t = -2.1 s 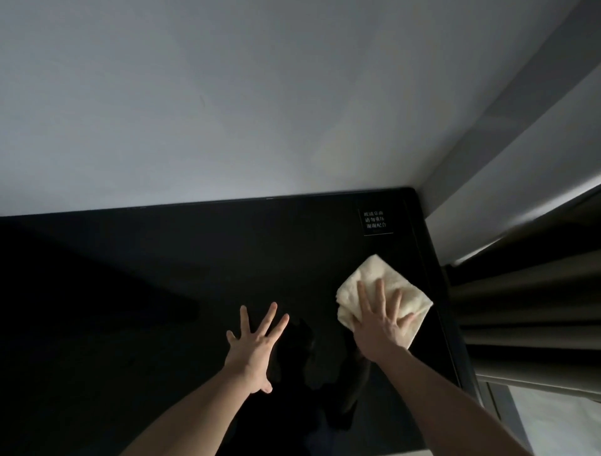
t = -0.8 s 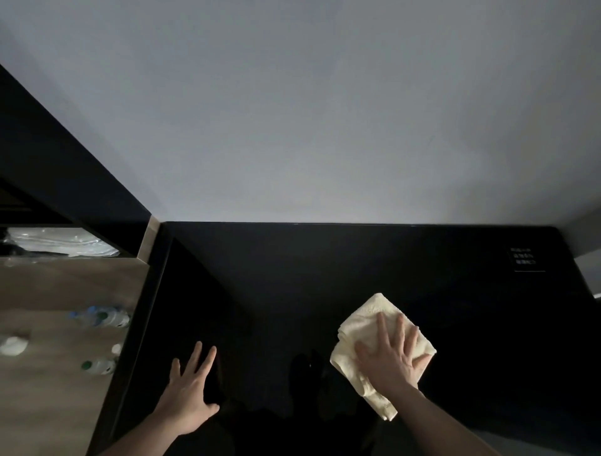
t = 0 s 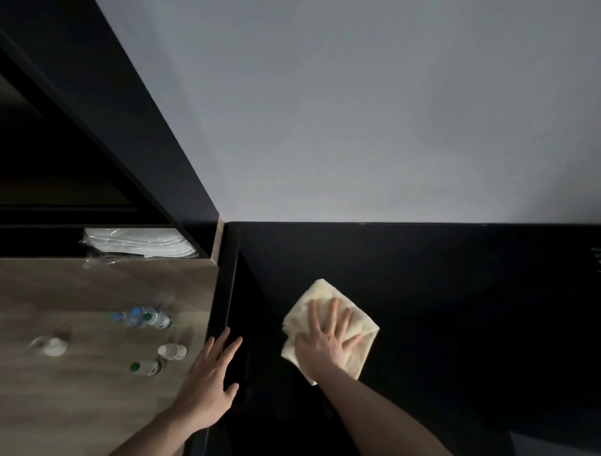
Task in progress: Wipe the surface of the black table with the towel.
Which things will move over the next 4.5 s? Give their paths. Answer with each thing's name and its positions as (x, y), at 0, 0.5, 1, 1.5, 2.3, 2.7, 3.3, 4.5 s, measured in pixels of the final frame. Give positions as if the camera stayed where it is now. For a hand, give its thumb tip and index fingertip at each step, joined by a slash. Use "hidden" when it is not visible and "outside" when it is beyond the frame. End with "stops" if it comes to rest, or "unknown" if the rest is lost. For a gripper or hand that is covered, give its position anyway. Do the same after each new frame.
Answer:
folded cream towel: (329, 330) (296, 339) (293, 336) (256, 300) (311, 303) (442, 315) (483, 319) outside
left hand: (238, 381)/(239, 334) (288, 345)/(288, 309) (320, 352)/(293, 308) (282, 302)/(254, 272) (340, 304)/(319, 279) (478, 316)/(448, 289) (405, 351)/(379, 315) (551, 351)/(517, 305)
right hand: (302, 336)/(313, 299) (346, 346)/(357, 308) (393, 370)/(400, 325) (380, 364)/(396, 323) (441, 365)/(449, 328) (562, 385)/(567, 348) (477, 337)/(482, 297) outside

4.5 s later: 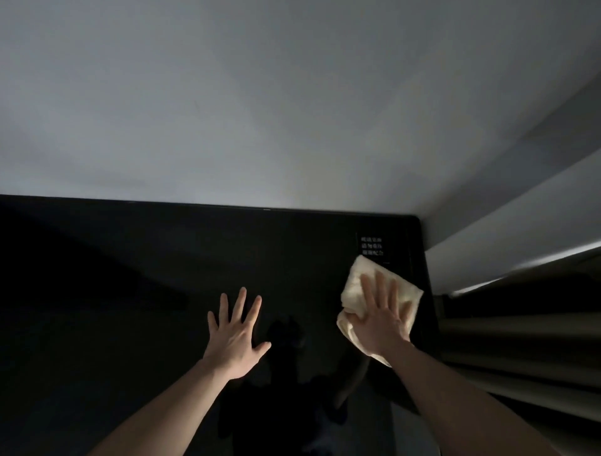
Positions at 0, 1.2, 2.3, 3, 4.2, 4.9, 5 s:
folded cream towel: (380, 307) (410, 301) (343, 258) (328, 263) (64, 229) outside outside
left hand: (271, 342)/(256, 295) (274, 351)/(268, 283) (276, 350)/(269, 281) (117, 353)/(109, 287) outside outside outside
right hand: (344, 311)/(369, 276) (380, 311)/(397, 275) (317, 271)/(329, 235) (288, 269)/(308, 243) (17, 237)/(39, 208) (51, 277)/(77, 242) (71, 292)/(106, 259)

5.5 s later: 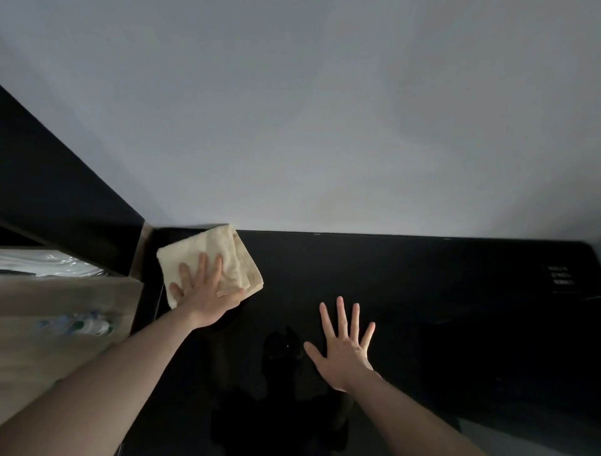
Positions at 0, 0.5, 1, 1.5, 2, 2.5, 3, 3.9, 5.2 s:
folded cream towel: (208, 267) (267, 267) (371, 272) (376, 270) (483, 267) (560, 273) (554, 272) (491, 334) (328, 303)
left hand: (244, 289)/(219, 256) (294, 277)/(280, 255) (389, 300)/(385, 262) (393, 291)/(392, 261) (497, 287)/(501, 256) (530, 287)/(527, 255) (466, 334)/(441, 280) (346, 417)/(320, 349) (182, 386)/(166, 318)
right hand: (307, 342)/(326, 305) (410, 339)/(419, 301) (444, 340)/(453, 300) (510, 354)/(527, 318) (584, 344)/(591, 310) (575, 317)/(585, 279) (530, 279)/(538, 251) (453, 342)/(469, 311) (289, 303)/(311, 277)

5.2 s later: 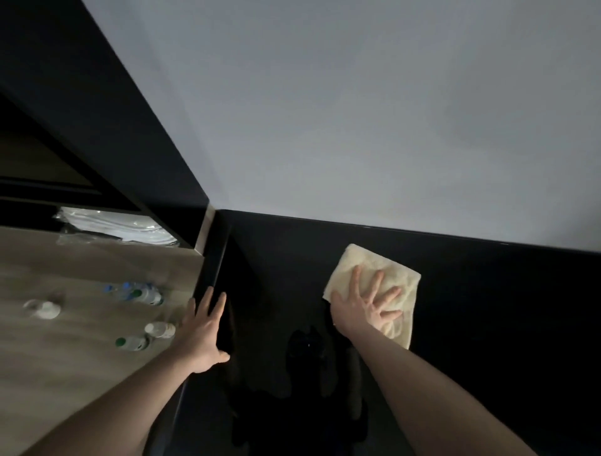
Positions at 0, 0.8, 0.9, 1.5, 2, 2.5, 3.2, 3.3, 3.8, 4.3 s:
folded cream towel: (374, 294) (273, 284) (275, 282) (242, 274) (268, 286) (407, 317) (411, 316) (418, 316) (526, 327) outside
left hand: (233, 352)/(223, 289) (307, 303)/(290, 254) (313, 308)/(293, 255) (257, 291)/(234, 252) (282, 309)/(279, 297) (420, 339)/(425, 301) (319, 380)/(314, 330) (338, 382)/(334, 331) (461, 388)/(439, 332) (497, 396)/(468, 324)
right hand: (335, 290)/(358, 267) (332, 372)/(372, 325) (333, 384)/(375, 332) (331, 378)/(377, 331) (345, 386)/(376, 333) (470, 410)/(496, 361) (377, 327)/(391, 294) (387, 330)/(399, 297) (501, 342)/(506, 308) (552, 319)/(573, 300)

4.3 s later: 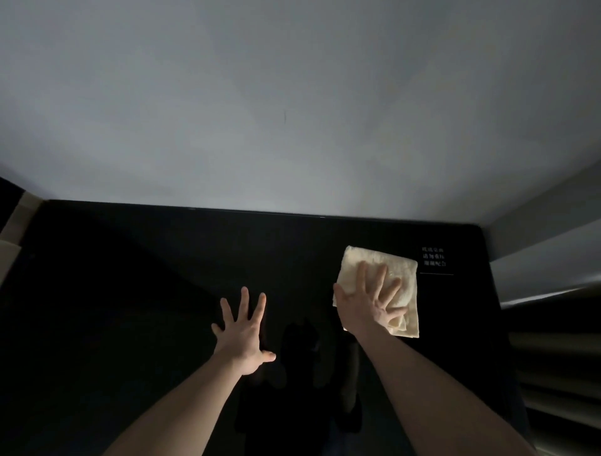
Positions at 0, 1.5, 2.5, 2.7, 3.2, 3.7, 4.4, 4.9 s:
folded cream towel: (377, 291) (421, 325) (304, 327) (297, 324) (180, 299) (63, 303) (60, 302) (39, 295)
left hand: (276, 357)/(263, 294) (255, 369)/(249, 319) (132, 397)/(130, 340) (84, 383)/(81, 327) (13, 369)/(14, 299) (1, 347)/(30, 288) (67, 309)/(69, 269) (59, 305)/(53, 268)
right hand: (334, 282)/(363, 264) (371, 319)/(401, 302) (258, 335)/(300, 300) (260, 328)/(290, 297) (149, 307)/(176, 275) (63, 328)/(87, 291) (107, 415)/(157, 365) (119, 432)/(168, 379)

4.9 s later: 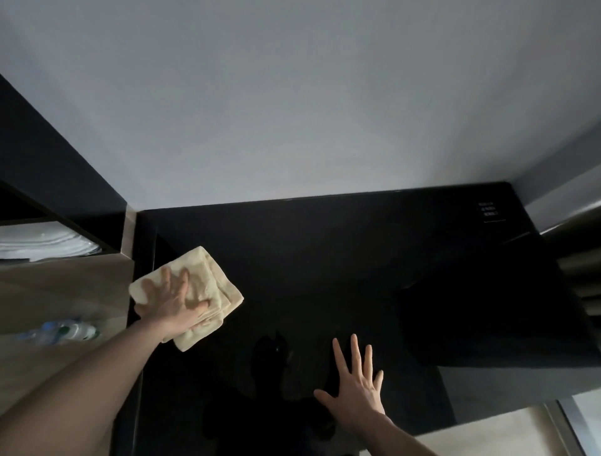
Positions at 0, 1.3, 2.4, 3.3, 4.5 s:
folded cream towel: (187, 297) (320, 304) (524, 254) (529, 245) (379, 312)
left hand: (214, 301)/(186, 271) (249, 360)/(233, 319) (422, 314)/(409, 261) (419, 315)/(406, 260) (259, 379)/(243, 335)
right hand: (315, 392)/(338, 340) (288, 328)/(300, 287) (500, 264)/(511, 241) (499, 251)/(516, 229) (364, 328)/(379, 289)

